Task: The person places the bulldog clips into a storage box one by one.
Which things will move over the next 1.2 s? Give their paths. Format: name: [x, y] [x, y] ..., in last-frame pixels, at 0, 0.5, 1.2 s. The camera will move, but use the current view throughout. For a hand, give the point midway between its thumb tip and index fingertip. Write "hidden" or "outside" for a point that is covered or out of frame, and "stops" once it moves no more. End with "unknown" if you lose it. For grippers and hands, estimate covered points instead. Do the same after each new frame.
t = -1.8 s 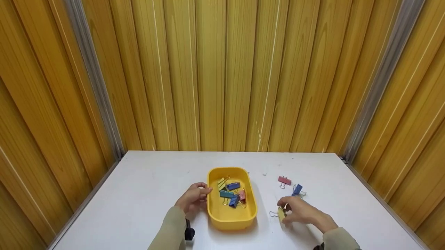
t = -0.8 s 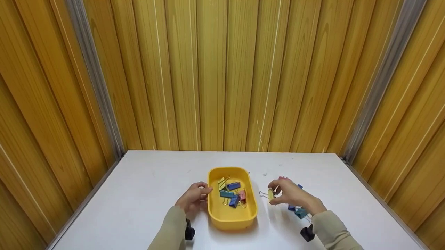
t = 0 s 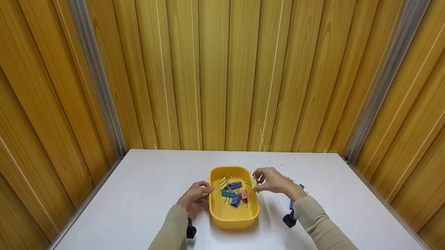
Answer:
yellow bulldog clip: [254, 183] [247, 179] [236, 190]
right hand: [256, 186] [249, 182] [241, 179]

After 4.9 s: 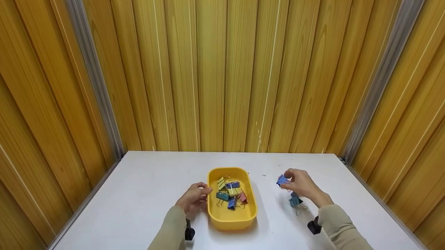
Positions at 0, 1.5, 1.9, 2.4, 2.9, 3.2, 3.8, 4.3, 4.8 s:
blue bulldog clip: [282, 181] [254, 173] [246, 174] [241, 175] [237, 188] stops
right hand: [285, 183] [257, 176] [249, 177] [244, 178] [242, 179] [253, 178] [285, 189] [300, 204] [298, 204]

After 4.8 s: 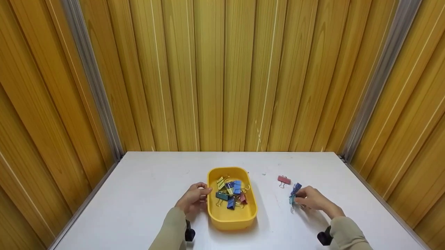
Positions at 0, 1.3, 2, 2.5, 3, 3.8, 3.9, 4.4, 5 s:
teal bulldog clip: [293, 200] [289, 202] [286, 197] [277, 184] [266, 178] [248, 174] [246, 173] [235, 179] [231, 184]
right hand: [298, 202] [291, 204] [288, 199] [279, 187] [268, 181] [250, 177] [248, 177] [238, 176] [278, 173]

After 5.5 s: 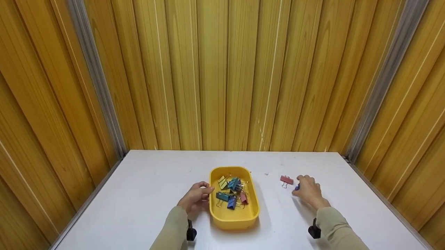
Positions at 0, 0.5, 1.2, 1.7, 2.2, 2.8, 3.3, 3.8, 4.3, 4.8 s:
blue bulldog clip: [298, 187] [297, 188] [296, 189] [300, 186] [300, 185] [298, 179] [286, 174] [275, 170] [256, 171] [243, 208]
right hand: [299, 188] [301, 191] [301, 190] [303, 190] [302, 188] [298, 183] [288, 176] [278, 173] [260, 175] [255, 175]

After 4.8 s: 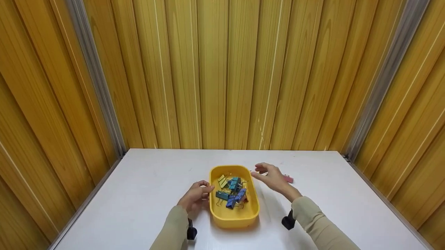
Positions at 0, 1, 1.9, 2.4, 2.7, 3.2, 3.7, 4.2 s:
pink bulldog clip: [289, 179] [284, 187] [285, 187] [282, 177] [278, 171] [269, 167] [257, 167] [244, 171]
right hand: [256, 174] [290, 186] [289, 190] [285, 180] [281, 175] [272, 171] [260, 171] [247, 174]

